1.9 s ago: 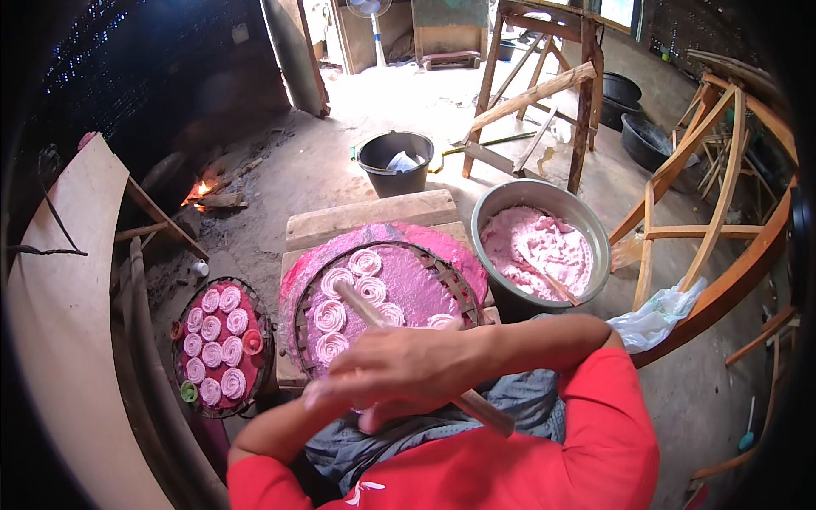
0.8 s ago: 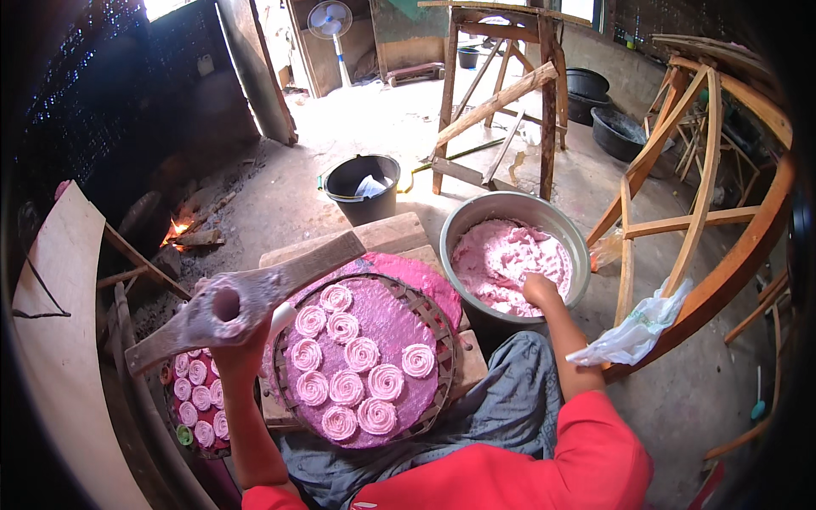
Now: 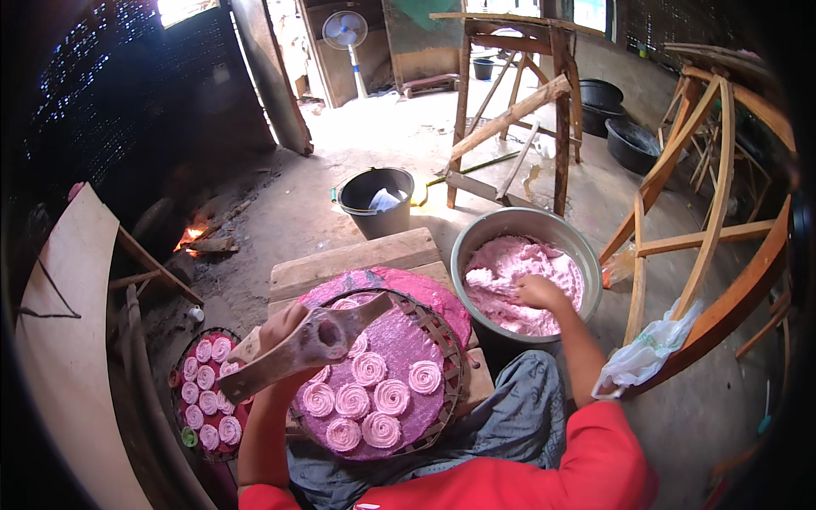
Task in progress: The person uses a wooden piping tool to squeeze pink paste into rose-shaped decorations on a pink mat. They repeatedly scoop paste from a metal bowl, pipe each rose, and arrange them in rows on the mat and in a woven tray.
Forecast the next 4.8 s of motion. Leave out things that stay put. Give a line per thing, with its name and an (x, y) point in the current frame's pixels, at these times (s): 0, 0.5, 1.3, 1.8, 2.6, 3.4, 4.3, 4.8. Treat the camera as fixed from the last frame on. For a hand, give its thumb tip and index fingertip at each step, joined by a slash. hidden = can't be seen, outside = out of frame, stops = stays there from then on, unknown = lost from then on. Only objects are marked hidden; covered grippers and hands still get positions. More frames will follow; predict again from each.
wooden press half with orange nozzle barrel: (319, 339) (296, 319) (265, 324) (254, 318) (248, 301) (369, 430) (445, 351) (431, 359)
wooden press handle with white plunger: (279, 366) (256, 371) (211, 364) (225, 387) (367, 380) (353, 412) (493, 318) (448, 335)
wooden-handled spatula: (510, 292) (375, 299) (318, 310) (333, 278) (542, 306) stops
left hand: (332, 333)/(311, 328) (329, 306)/(311, 300) (285, 308)/(258, 306) (269, 299)/(260, 303) (262, 314)/(265, 309) (399, 449)/(408, 420) (382, 228)/(428, 208) (365, 278)/(388, 271)
right hand: (519, 293)/(518, 295) (426, 307)/(419, 307) (390, 307)/(370, 290) (393, 305)/(380, 288) (415, 341)/(380, 352) (389, 451)/(370, 384) (560, 344)/(479, 386) (485, 363)/(463, 382)

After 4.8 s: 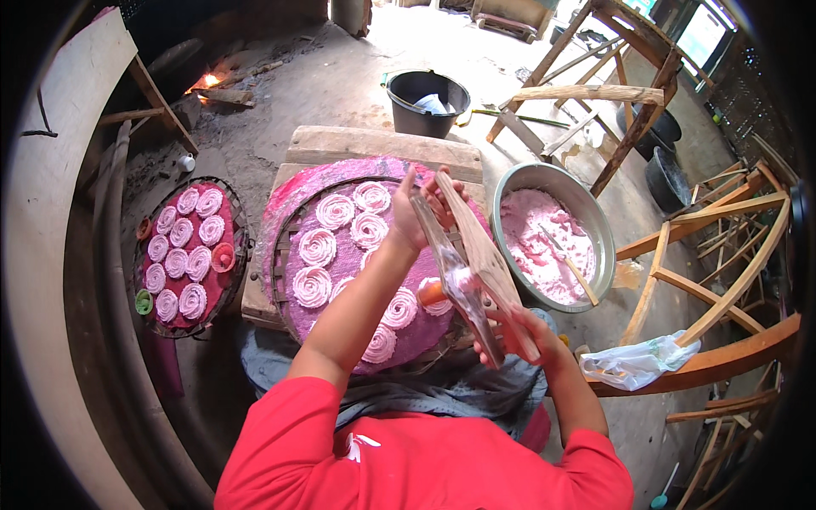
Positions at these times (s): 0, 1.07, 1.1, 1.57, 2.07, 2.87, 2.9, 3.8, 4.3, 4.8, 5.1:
wooden press half with orange nozzle barrel: (456, 280) (452, 264) (440, 264) (256, 365) (256, 361) (240, 375) (239, 375) (430, 232) (434, 223) (449, 235) (435, 229)
wooden press handle with white plunger: (485, 261) (484, 233) (470, 233) (281, 392) (264, 386) (255, 398) (255, 398) (457, 206) (444, 197) (448, 204) (435, 200)
left hand: (413, 169)/(443, 171) (326, 138)/(356, 129) (301, 143)/(332, 134) (95, 336)/(136, 378) (100, 363)/(140, 391) (92, 382)/(140, 412) (92, 382)/(140, 411) (346, 129)/(384, 120) (350, 150)/(369, 142) (357, 146)/(373, 139) (346, 140)/(359, 137)
right hand: (514, 305)/(476, 316) (472, 311)/(472, 297) (471, 310)/(471, 297) (459, 304)/(459, 302) (474, 290)/(474, 287) (455, 287)/(454, 281) (454, 286)/(452, 279) (503, 242)/(465, 272) (494, 214)/(484, 251) (503, 216)/(500, 260) (482, 216)/(480, 246)

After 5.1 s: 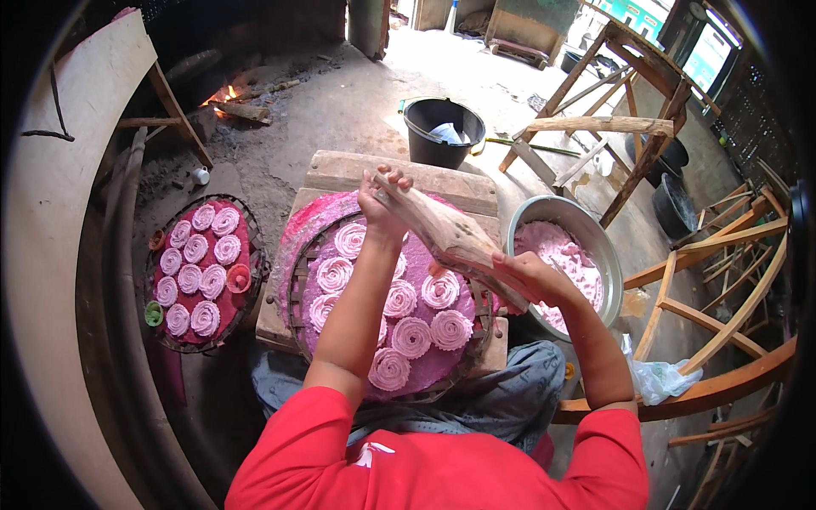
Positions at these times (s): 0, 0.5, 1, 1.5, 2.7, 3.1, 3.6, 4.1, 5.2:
wooden press half with orange nozzle barrel: (453, 263) (457, 270) (452, 263) (438, 238) (425, 229) (428, 231) (410, 232) (437, 182) (442, 198)
wooden press handle with white plunger: (454, 235) (450, 242) (449, 232) (436, 213) (427, 205) (426, 210) (407, 207) (449, 175) (449, 191)
woven tray with purple-pink mat of roses: (391, 306) (391, 306) (391, 306) (391, 306) (391, 306) (391, 306) (391, 306) (391, 306) (366, 295)
left hand: (368, 170)/(381, 168) (354, 181)/(360, 183) (347, 157)/(348, 163) (365, 164)/(378, 161) (347, 152)/(352, 160) (338, 160)/(338, 169) (302, 138)/(311, 153) (293, 265)/(283, 250) (277, 342)/(266, 325)
right hand: (499, 252)/(495, 280) (466, 251)/(434, 259) (433, 286)/(438, 276) (468, 213)/(456, 231) (464, 200)/(457, 238) (440, 224)/(418, 238) (425, 237)/(423, 230) (460, 210)/(486, 199) (490, 272)/(491, 262)

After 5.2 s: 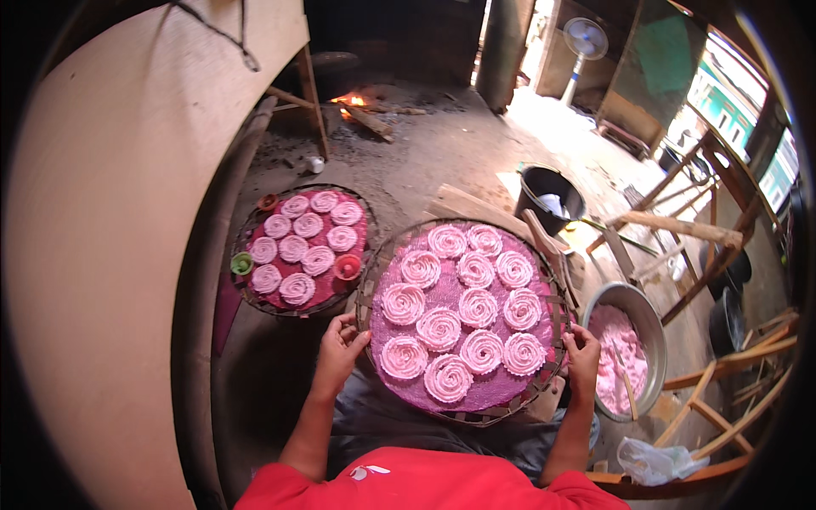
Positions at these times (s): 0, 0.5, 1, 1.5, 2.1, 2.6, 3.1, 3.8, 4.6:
wooden press half with orange nozzle barrel: (546, 252) (546, 252) (546, 252) (546, 252) (539, 255) (580, 251) (603, 292) (605, 291) (591, 287)
wooden press handle with white plunger: (552, 250) (552, 250) (552, 250) (552, 250) (547, 251) (584, 246) (612, 287) (613, 289) (599, 284)
woven tray with purple-pink mat of roses: (462, 319) (311, 239) (302, 245) stops
round pink mesh mat: hidden (472, 313) (472, 313) (474, 316) (465, 312) (488, 259) (469, 322) (502, 328) (516, 330)
left hand: (367, 331)/(359, 314) (247, 280)/(236, 274) (247, 283)/(237, 280) (240, 289)/(225, 286) (456, 362)/(461, 347) (420, 240)/(417, 240) (376, 291)/(373, 290) (427, 315)/(403, 289) (438, 295)/(418, 283)
right hand: (563, 333)/(566, 325) (402, 216)/(406, 209) (380, 218)/(386, 213) (431, 235)/(435, 232) (543, 295)/(569, 277) (582, 288)/(589, 284) (599, 328)/(588, 332) (598, 333)/(588, 334) (586, 333)/(584, 326)

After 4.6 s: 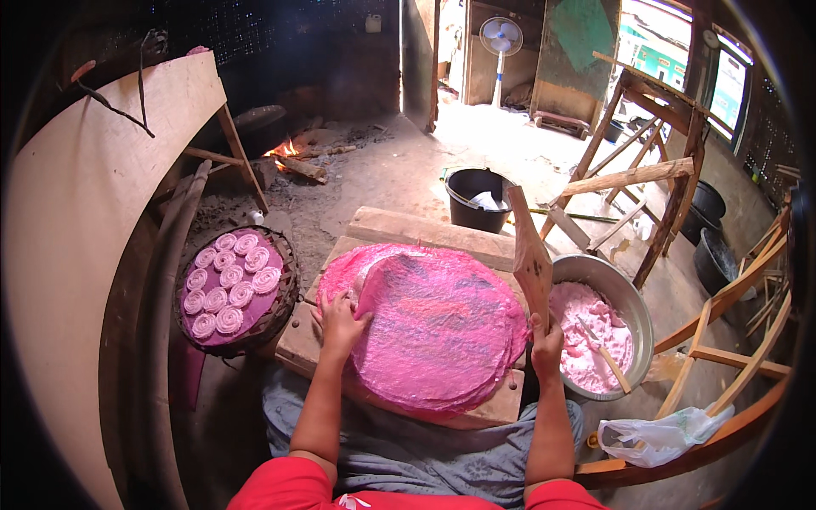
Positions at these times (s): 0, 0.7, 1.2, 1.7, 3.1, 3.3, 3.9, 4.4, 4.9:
wooden press half with orange nozzle barrel: (527, 265) (530, 270) (494, 281) (400, 404) (337, 255) (281, 217) (256, 206) (264, 195) (345, 231)
wooden press handle with white plunger: (534, 259) (539, 265) (513, 279) (388, 380) (484, 275) (401, 270) (370, 272) (332, 267) (380, 289)
left hand: (370, 314)/(350, 307) (362, 328)/(341, 312) (337, 338)/(320, 311) (405, 409)/(413, 387) (372, 259)/(369, 237) (322, 218)/(314, 197) (320, 207)/(305, 185) (301, 206)/(289, 189) (378, 240)/(360, 222)
right hand: (535, 315)/(534, 310) (540, 315)/(534, 315) (528, 331)/(515, 338) (461, 394)/(458, 404) (548, 295)/(523, 294) (363, 431)/(362, 421) outside (462, 391)/(455, 379) (616, 351)/(616, 347)

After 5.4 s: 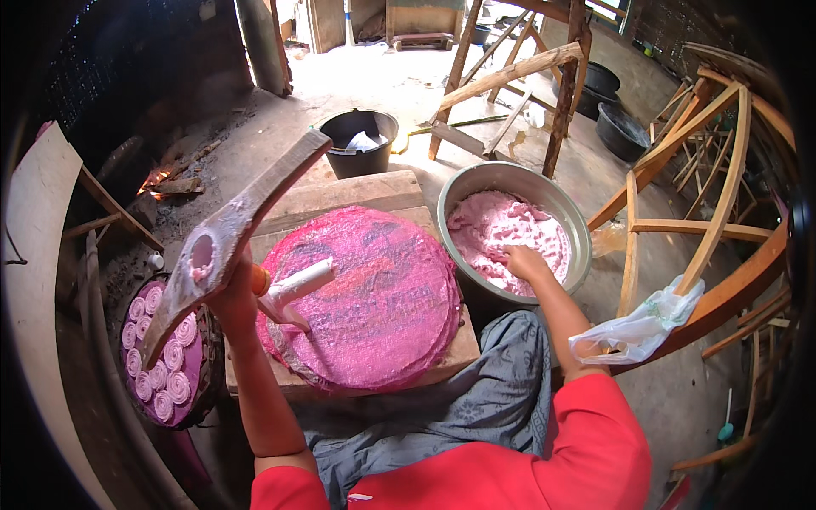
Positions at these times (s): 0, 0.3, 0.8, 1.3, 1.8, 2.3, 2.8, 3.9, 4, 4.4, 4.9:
wooden press half with orange nozzle barrel: (217, 249) (215, 252) (276, 310) (244, 321) (229, 291) (218, 312) (243, 307) (335, 430) (334, 428) (331, 315) (318, 317)
wooden press handle with white plunger: (283, 295) (282, 296) (192, 343) (183, 382) (194, 379) (278, 396) (383, 402) (404, 347) (398, 337) (356, 270) (320, 279)
wooden-handled spatula: (500, 252) (499, 252) (394, 300) (323, 344) (325, 311) (478, 220) (528, 275) (528, 275) (528, 275) hidden hidden
left hand: (241, 246)/(225, 235) (253, 252)/(235, 236) (297, 288)/(264, 275) (250, 293)/(237, 296) (251, 268)/(222, 269) (226, 296)/(210, 288) (257, 326)/(257, 321) (219, 404)/(258, 301) (173, 366)/(236, 270) (224, 240)/(253, 212) (207, 276)/(217, 258)
right hand: (510, 257)/(505, 250) (503, 253)/(503, 254) (465, 288)/(446, 274) (404, 325)/(368, 314) (379, 329)/(350, 297) (507, 261)/(495, 235) (412, 349)/(344, 392) (472, 371)/(420, 452) (472, 362)/(422, 453) (395, 265)/(384, 325) (364, 289)/(380, 313)

